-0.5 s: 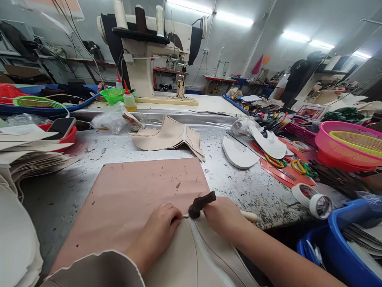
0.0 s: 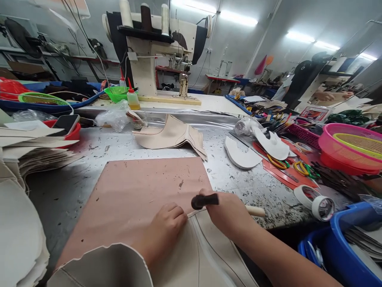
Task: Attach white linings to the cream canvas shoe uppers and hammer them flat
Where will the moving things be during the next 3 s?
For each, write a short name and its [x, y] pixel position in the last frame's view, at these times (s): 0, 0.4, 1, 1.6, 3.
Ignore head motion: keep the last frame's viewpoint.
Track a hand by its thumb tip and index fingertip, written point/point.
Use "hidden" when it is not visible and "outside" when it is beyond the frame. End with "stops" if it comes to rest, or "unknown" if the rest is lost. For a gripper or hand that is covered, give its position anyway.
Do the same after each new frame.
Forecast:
hammer with black head and wooden handle: [221, 205] [211, 203] [212, 206] [211, 213] [192, 209]
cream canvas shoe upper: [191, 255] [187, 258] [188, 264] [187, 269] [161, 270]
left hand: [181, 215]/[187, 224] [178, 217]/[183, 226] [174, 224]/[181, 230] [166, 249]/[175, 252] [149, 234]/[154, 233]
right hand: [210, 204]/[203, 205] [205, 201]/[198, 203] [207, 206]/[200, 208] [201, 213]/[194, 216] [180, 212]/[174, 213]

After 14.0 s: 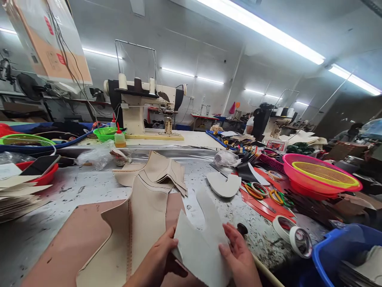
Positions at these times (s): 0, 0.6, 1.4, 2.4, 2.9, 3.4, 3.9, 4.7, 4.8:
white U-shaped lining: [204, 247] [198, 235] [199, 244] [197, 241] [209, 240] [265, 231] [308, 234] outside outside
white U-shaped lining: [202, 250] [193, 240] [190, 252] [179, 251] [186, 263] [199, 256] [220, 202] stops
left hand: [181, 240]/[188, 226] [188, 256]/[190, 233] [179, 252]/[180, 230] [171, 245]/[174, 230] [174, 248]/[172, 226] [181, 235]/[184, 215] [210, 225]/[195, 195] outside/[130, 262] outside/[125, 263]
right hand: [220, 241]/[222, 226] [188, 261]/[181, 260] [213, 243]/[213, 236] outside/[191, 250] [220, 241]/[217, 245] [293, 227]/[283, 221] [299, 245]/[294, 231] outside/[154, 271] outside/[151, 268]

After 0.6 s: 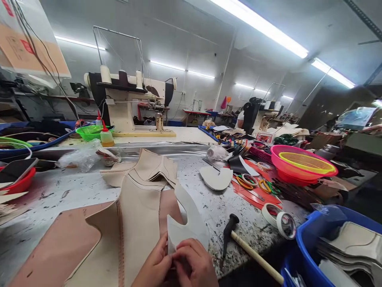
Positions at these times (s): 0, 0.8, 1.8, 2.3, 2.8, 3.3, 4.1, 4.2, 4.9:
cream canvas shoe upper: [128, 231] [128, 231] [128, 231] [128, 231] [128, 231] [128, 231] [128, 231] [128, 231] [127, 247]
white U-shaped lining: [190, 231] [192, 240] [190, 238] [201, 235] [255, 221] [292, 220] outside outside outside
white U-shaped lining: [186, 236] [184, 248] [174, 248] [181, 259] [193, 251] [213, 197] stops
left hand: [180, 254]/[183, 231] [172, 250]/[173, 228] [163, 245]/[167, 228] [166, 247]/[164, 225] [174, 233]/[176, 213] [201, 221]/[187, 192] outside/[119, 268] outside/[114, 269] outside
right hand: [181, 258]/[173, 259] [205, 238]/[206, 231] outside/[184, 247] [212, 235]/[210, 239] [279, 215]/[271, 210] [284, 231]/[280, 219] outside/[146, 273] outside/[142, 271] outside/[137, 286]

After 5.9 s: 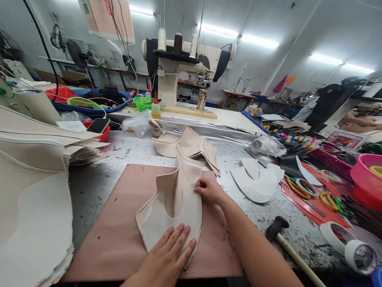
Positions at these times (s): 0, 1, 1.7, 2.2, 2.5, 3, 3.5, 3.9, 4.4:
cream canvas shoe upper: [176, 199] [175, 206] [174, 203] [173, 203] [173, 214] [179, 221] [177, 217] stops
white U-shaped lining: [176, 227] [178, 245] [173, 237] [173, 236] [174, 247] [184, 257] [181, 254] [182, 249] [182, 249]
left hand: outside/[196, 241] [169, 250]/[174, 226] [153, 247]/[143, 214] [160, 218]/[165, 204] [136, 213]/[146, 207] [120, 258]/[142, 246] [132, 250]/[144, 243] [142, 250]/[150, 242] [135, 248]/[146, 246]
right hand: [195, 189]/[196, 189] [177, 220]/[173, 201] outside/[150, 237] [155, 271]/[147, 238] outside/[146, 274] [137, 245]/[148, 238] [153, 241]/[149, 243] [158, 240]/[152, 241] [153, 239]/[152, 239]

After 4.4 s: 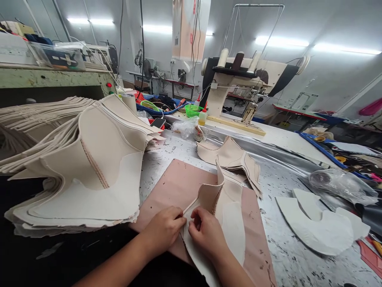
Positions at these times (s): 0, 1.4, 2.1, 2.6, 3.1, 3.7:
cream canvas shoe upper: [217, 210] [219, 208] [218, 211] [218, 211] [218, 213] [218, 182]
white U-shaped lining: [218, 242] [220, 241] [222, 242] [222, 244] [212, 245] [187, 202]
left hand: [179, 221]/[187, 224] [183, 219]/[184, 225] [171, 209]/[173, 217] [175, 215]/[182, 218] [206, 260]/[208, 223] [202, 173]/[215, 166]
right hand: [193, 222]/[192, 221] [197, 215]/[194, 212] [189, 218]/[189, 215] [178, 235]/[178, 222] [205, 254]/[207, 227] [251, 233]/[243, 228]

